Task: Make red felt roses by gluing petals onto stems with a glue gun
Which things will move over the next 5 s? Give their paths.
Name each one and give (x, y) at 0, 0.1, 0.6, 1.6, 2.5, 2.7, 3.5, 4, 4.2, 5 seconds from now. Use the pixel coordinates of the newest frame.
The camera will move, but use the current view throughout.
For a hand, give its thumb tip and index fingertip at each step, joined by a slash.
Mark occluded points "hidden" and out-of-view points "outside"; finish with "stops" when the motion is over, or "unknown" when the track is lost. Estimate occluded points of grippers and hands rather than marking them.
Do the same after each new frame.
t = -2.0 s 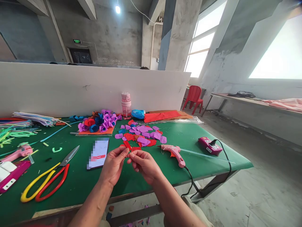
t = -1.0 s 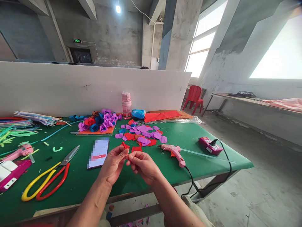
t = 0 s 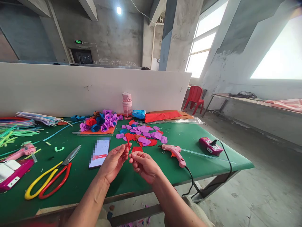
thin stem with rolled red felt bud: (130, 149) (129, 150) (126, 151) (126, 155) (134, 149) (139, 149) (161, 144) (146, 148) (135, 154) (136, 152)
left hand: (125, 146)/(129, 147) (127, 147)/(130, 151) (127, 149)/(126, 153) (126, 148)/(125, 151) (136, 154)/(136, 158) (141, 158)/(140, 163) (153, 220)/(152, 216) (135, 154)/(136, 150) (132, 149)/(134, 154) (133, 154)/(135, 153)
right hand: (133, 154)/(131, 157) (132, 155)/(131, 159) (129, 158)/(127, 163) (127, 164)/(125, 168) (138, 148)/(136, 150) (140, 148)/(139, 152) (162, 138)/(161, 141) (146, 149)/(145, 152) (136, 157)/(135, 160) (136, 154)/(136, 154)

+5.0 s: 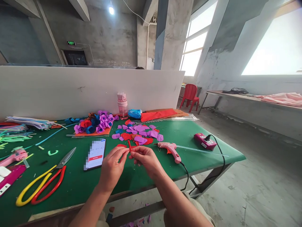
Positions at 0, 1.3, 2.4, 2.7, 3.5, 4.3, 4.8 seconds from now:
thin stem with rolled red felt bud: (131, 151) (130, 151) (128, 152) (126, 155) (131, 156) (134, 156) (122, 152)
left hand: (127, 153)/(130, 152) (128, 155)/(131, 159) (127, 153)/(129, 150) (127, 153)/(125, 156) (134, 157)/(135, 163) (136, 162)/(135, 167) (124, 150)/(124, 151)
right hand: (131, 153)/(131, 153) (130, 155)/(131, 154) (129, 155)/(130, 157) (126, 157)/(126, 161) (131, 154)/(130, 154) (134, 148)/(134, 152) (126, 161)/(127, 166)

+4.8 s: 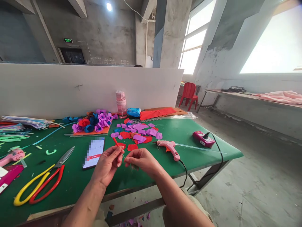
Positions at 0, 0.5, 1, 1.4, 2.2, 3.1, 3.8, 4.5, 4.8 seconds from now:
thin stem with rolled red felt bud: (120, 150) (108, 145) (110, 148) (110, 151) (115, 155) (107, 153) stops
left hand: (122, 148)/(123, 149) (111, 145)/(112, 145) (112, 148)/(113, 149) (111, 150)/(112, 151) (116, 154)/(118, 156) (109, 152)/(110, 153) (113, 153)/(113, 156) stops
right hand: (124, 160)/(126, 164) (137, 150)/(137, 154) (127, 182)/(128, 187) (132, 170)/(130, 165) (127, 186)/(124, 172) (145, 186)/(139, 180) outside (141, 178)/(141, 183) (148, 188)/(148, 194)

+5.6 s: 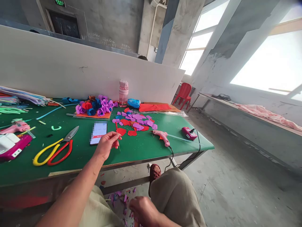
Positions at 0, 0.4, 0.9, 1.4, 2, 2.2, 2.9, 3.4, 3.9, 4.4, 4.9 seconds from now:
thin stem with rolled red felt bud: (118, 136) (118, 135) (122, 133) (121, 132) (129, 131) (130, 131) (129, 131) (130, 131) (131, 132) hidden hidden
red felt petal: (132, 133) (132, 133) (132, 133) (132, 129) (138, 132) (140, 133) (137, 137) (135, 138) (135, 139) (132, 145) (131, 146)
left hand: (121, 135)/(120, 137) (121, 135)/(120, 138) (125, 134)/(124, 138) (124, 133)/(125, 136) (135, 134)/(134, 136) (136, 135)/(134, 138) (136, 134)/(132, 137) (135, 135)/(132, 137) (135, 137)/(132, 140) (132, 142)/(130, 144) (129, 143)/(130, 146)
right hand: (133, 210)/(131, 210) (133, 188)/(134, 191) (134, 133)/(134, 130) (130, 130)/(129, 128) (136, 134)/(137, 134) (139, 134)/(139, 135) (136, 136)/(137, 139) (135, 138)/(136, 140) (168, 130)/(167, 133) (165, 138)/(166, 138) (162, 135)/(156, 136)

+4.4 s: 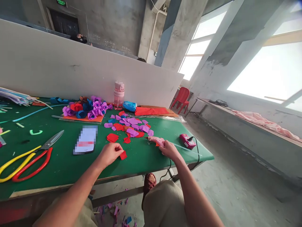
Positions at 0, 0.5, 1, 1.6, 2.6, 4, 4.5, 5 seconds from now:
thin stem with rolled red felt bud: hidden hidden hidden hidden hidden hidden (118, 144) (113, 138)
red felt petal: (123, 155) (122, 156) (121, 156) (121, 157) (120, 157) (121, 157) (121, 152) (116, 146)
pink hot glue gun with black cord: (159, 143) (156, 142) (141, 150) (136, 152) (136, 152) (141, 149) (156, 145) (158, 146)
left hand: (123, 151)/(122, 154) (121, 152)/(122, 155) (118, 153)/(120, 156) (119, 154)/(120, 156) (118, 153)/(120, 156) (119, 153)/(121, 156) (122, 147)/(119, 149) (117, 142)/(116, 145)
right hand: (161, 147)/(163, 147) (158, 145)/(151, 146) (141, 154)/(139, 155) (137, 157)/(138, 162) (136, 156)/(138, 160) (141, 154)/(143, 158) (156, 146)/(155, 153) (139, 142)/(138, 142)

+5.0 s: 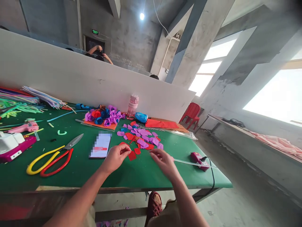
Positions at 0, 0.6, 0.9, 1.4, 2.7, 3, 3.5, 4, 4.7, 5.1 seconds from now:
thin stem with rolled red felt bud: (129, 147) (132, 144) (130, 143) (134, 148) (142, 152) (142, 153) (143, 153) (143, 153) (140, 152) (136, 152)
red felt petal: (132, 155) (142, 148) (140, 147) (135, 151) (146, 147) (146, 146) (147, 146) (147, 146) (145, 145) (142, 148)
left hand: (132, 152)/(131, 154) (131, 149)/(132, 153) (134, 150)/(133, 150) (134, 152)/(134, 153) (143, 156)/(139, 158) (143, 155)/(140, 158) (143, 156)/(140, 158) (143, 156)/(139, 158) (142, 155)/(138, 158) (134, 148)/(134, 150)
right hand: (152, 154)/(151, 154) (144, 146)/(139, 151) (142, 147)/(137, 151) (137, 151)/(132, 156) (148, 146)/(144, 148) (149, 146)/(145, 148) (150, 146)/(146, 148) (150, 146)/(146, 147) (143, 150)/(142, 146) (141, 153)/(141, 146)

